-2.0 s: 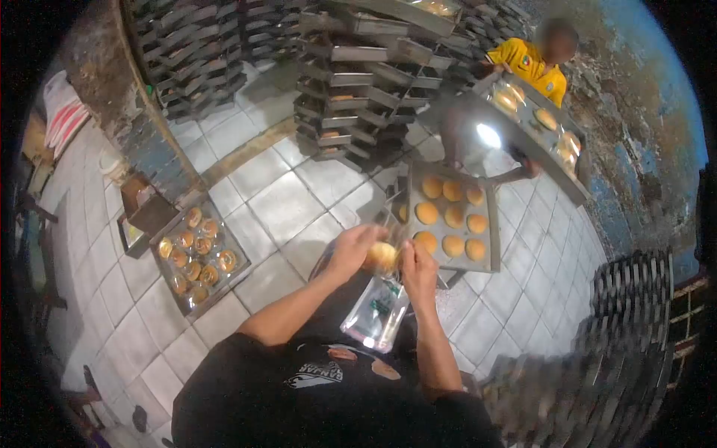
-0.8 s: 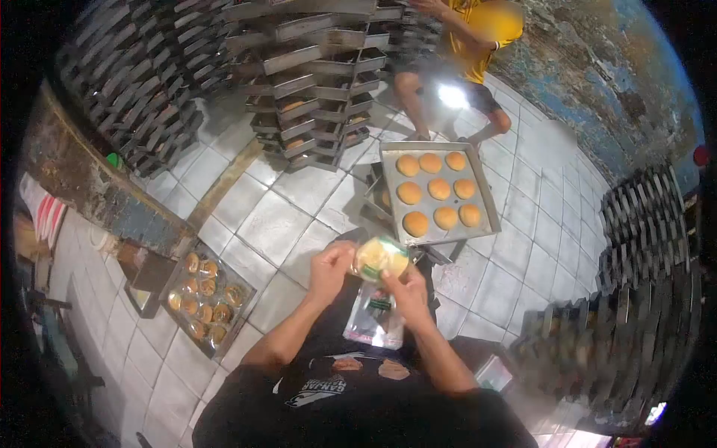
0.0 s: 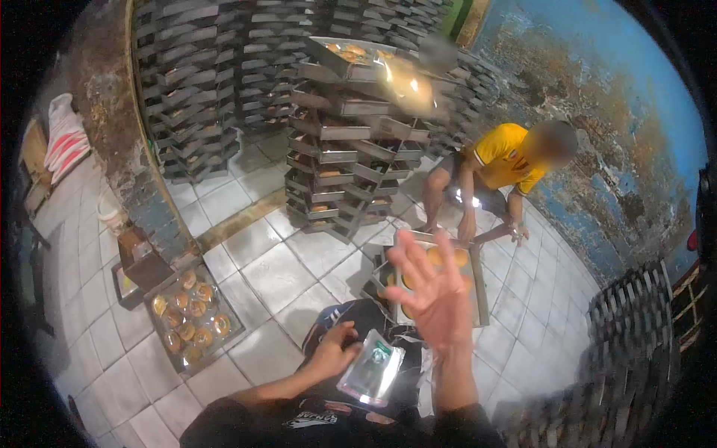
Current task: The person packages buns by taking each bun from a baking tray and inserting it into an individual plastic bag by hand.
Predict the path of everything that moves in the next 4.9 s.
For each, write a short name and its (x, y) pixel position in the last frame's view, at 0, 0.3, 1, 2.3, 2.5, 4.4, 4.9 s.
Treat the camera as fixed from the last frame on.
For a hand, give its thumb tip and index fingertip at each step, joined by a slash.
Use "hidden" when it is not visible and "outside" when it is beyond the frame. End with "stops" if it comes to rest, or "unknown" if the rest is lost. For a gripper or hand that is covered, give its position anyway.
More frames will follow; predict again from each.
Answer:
round golden bun: (414, 307) (414, 307) (414, 307) (415, 300) (404, 323) (345, 306) (365, 329)
clear plastic bag with green label: hidden hidden (347, 368) (346, 296) (337, 285) (339, 308) (366, 322)
left hand: (361, 348)/(353, 331) (362, 363)/(360, 354) (349, 381)/(365, 373) (366, 307)/(372, 312) (352, 288)/(358, 292) (348, 285)/(372, 292) (363, 287)/(367, 296)
right hand: (448, 277)/(437, 231) (381, 348)/(398, 317) (386, 384)/(397, 363) (423, 305)/(433, 297) (416, 330)/(420, 316) (388, 336)/(393, 328) (395, 305)/(395, 308)

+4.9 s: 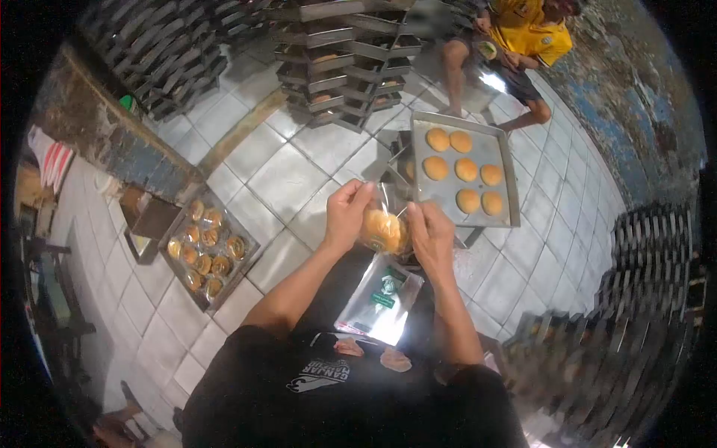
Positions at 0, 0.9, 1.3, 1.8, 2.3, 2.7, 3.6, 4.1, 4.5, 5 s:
round golden bun: (383, 232) (438, 197) stops
round golden bun: (467, 200) (467, 200) (467, 200) (468, 199) (461, 209) (416, 248) (392, 238) (373, 233) (373, 219) (378, 197)
clear plastic bag with green label: (384, 222) (438, 197) stops
clear plastic bag with green label: (381, 297) (381, 297) (393, 295) (377, 215) (387, 200) (395, 180) (364, 201) (357, 200) (372, 197) (378, 202)
left hand: (369, 187)/(376, 197) (389, 259)/(394, 234) (389, 293)/(394, 280) (382, 217)/(384, 226) (383, 207)/(389, 213) (391, 184)/(393, 191) (367, 213)/(392, 211) (369, 215)/(392, 216) (361, 200)/(381, 192) (357, 187)/(384, 185)
right hand: (411, 209)/(412, 213) (443, 251)/(454, 240) (442, 298)/(441, 286) (475, 198)/(478, 197) (463, 208)/(470, 202) (423, 264)/(438, 237) (406, 259)/(400, 244) (386, 262)/(382, 242) (388, 249)/(381, 219) (380, 252)/(383, 238)

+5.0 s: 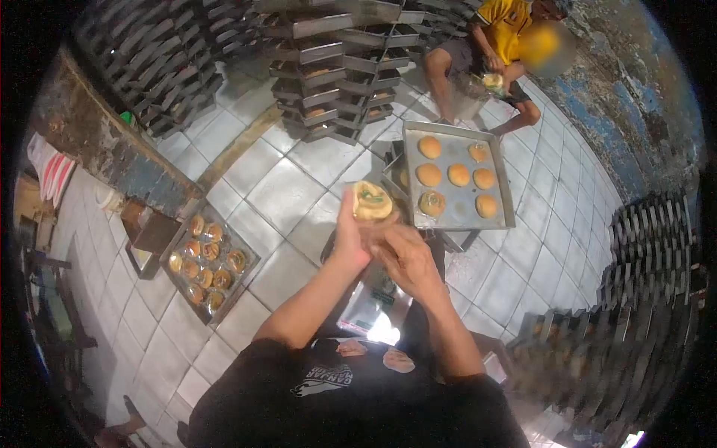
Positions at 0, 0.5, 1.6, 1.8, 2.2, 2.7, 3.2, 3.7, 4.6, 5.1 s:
round golden bun: (372, 202) (374, 243) (433, 212) (459, 207) stops
round golden bun: (428, 175) (428, 175) (428, 175) (428, 175) (428, 175) (428, 175) (434, 165) (420, 232) (375, 193) (374, 238)
clear plastic bag with green label: (372, 206) (374, 245) (433, 212) (459, 207) stops
clear plastic bag with green label: hidden hidden (387, 289) (387, 289) (401, 283) (374, 195) (376, 190) (406, 208) (376, 197) (374, 240)
left hand: (351, 191)/(377, 189) (351, 213)/(374, 215) (376, 218)/(379, 210) (378, 270)/(386, 253) (389, 283)/(395, 279) (373, 202)/(380, 209) (367, 194)/(375, 199) (395, 187)/(401, 193) (355, 186)/(381, 185) (356, 212)/(375, 213)
right hand: (374, 250)/(376, 236) (386, 255)/(396, 239) (444, 232)/(441, 234) (446, 260)/(455, 245) (443, 275)/(442, 266) (436, 175)/(437, 180) (436, 169)/(439, 167) (415, 249)/(423, 231) (381, 242)/(379, 226) (393, 241)/(398, 231)

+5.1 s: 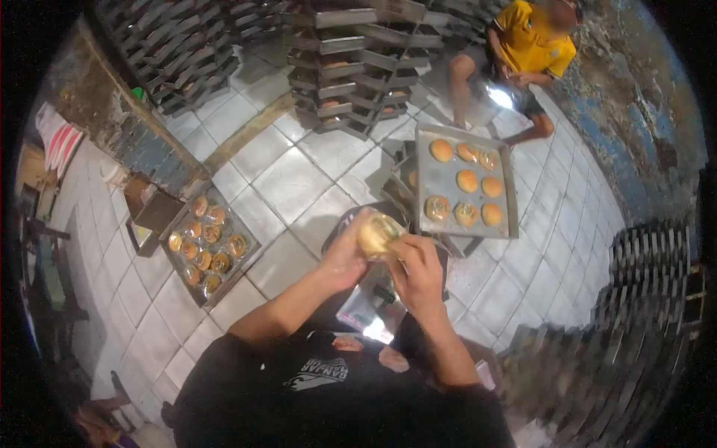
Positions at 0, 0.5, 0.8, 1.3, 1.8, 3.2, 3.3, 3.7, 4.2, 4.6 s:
round golden bun: (379, 235) (385, 240) (376, 237) (435, 172) stops
round golden bun: (491, 214) (491, 214) (491, 214) (491, 214) (491, 214) (483, 221) (483, 222) (408, 248) (369, 216) (376, 193)
clear plastic bag with green label: (379, 237) (388, 229) (376, 237) (435, 172) stops
clear plastic bag with green label: hidden (384, 295) (384, 295) (384, 295) (405, 280) (370, 218) (379, 212) (387, 198) (373, 190) (378, 193)
left hand: (365, 209)/(384, 211) (376, 193)/(379, 205) (353, 228)/(355, 237) (389, 259)/(398, 238) (388, 272)/(391, 274) (370, 203)/(376, 209) (376, 202)/(383, 210) (380, 183)/(383, 190) (371, 198)/(389, 202) (386, 192)/(387, 186)
right hand: (400, 242)/(406, 231) (423, 205)/(425, 217) (403, 250)/(404, 261) (433, 242)/(447, 222) (455, 275)/(454, 272) (478, 213)/(491, 211) (481, 214)/(490, 213) (428, 257)/(438, 236) (380, 254)/(385, 229) (391, 226)/(393, 205)

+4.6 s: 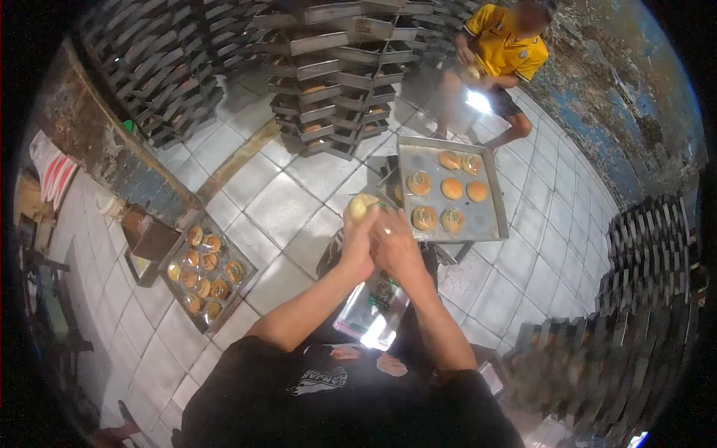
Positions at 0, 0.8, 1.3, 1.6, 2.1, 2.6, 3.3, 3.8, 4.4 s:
round golden bun: (362, 209) (377, 250) (376, 234) (386, 257) (482, 222) stops
round golden bun: (450, 188) (450, 188) (450, 188) (450, 188) (450, 188) (450, 188) (444, 188) (427, 222) (350, 244)
clear plastic bag with green label: (364, 209) (377, 247) (376, 234) (386, 258) (482, 222) stops
clear plastic bag with green label: hidden (374, 305) (374, 305) (374, 305) (374, 305) (379, 221) (378, 219) (376, 205) (355, 222)
left hand: (366, 206)/(367, 200) (355, 220)/(372, 221) (340, 222)/(342, 229) (358, 241)/(361, 246) (367, 285)/(378, 272) (377, 232)/(379, 241) (369, 217)/(372, 217) (366, 202)/(370, 207) (344, 217)/(362, 220)
right hand: (373, 237)/(372, 217) (389, 233)/(388, 231) (402, 231)/(404, 246) (395, 261)/(396, 256) (429, 284)/(440, 262) (459, 284)/(465, 276) (441, 185)/(454, 182) (426, 236)/(434, 218) (356, 275)/(358, 247)

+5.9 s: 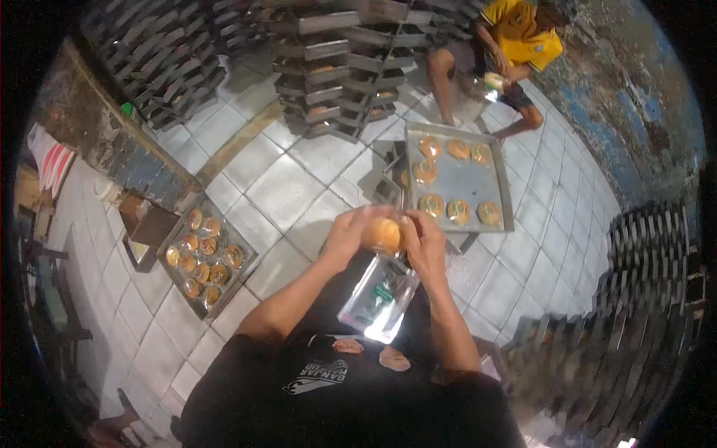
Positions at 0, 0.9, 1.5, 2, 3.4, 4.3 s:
round golden bun: (382, 234) (383, 225) (429, 220) (458, 177) (458, 177) hidden
clear plastic bag with green label: (382, 232) (384, 220) (428, 221) (458, 177) (458, 177) hidden
clear plastic bag with green label: (380, 298) (380, 298) (380, 298) (380, 298) (366, 216) (390, 192)
left hand: (371, 209)/(385, 209) (357, 188)/(359, 196) (401, 202)/(403, 196) (377, 278)/(385, 267) (383, 219)/(382, 231) (389, 186)/(391, 191)
right hand: (404, 221)/(408, 218) (423, 197)/(422, 212) (460, 213)/(450, 201) (423, 271)/(438, 251) (479, 244)/(476, 243) (438, 248)/(450, 229)

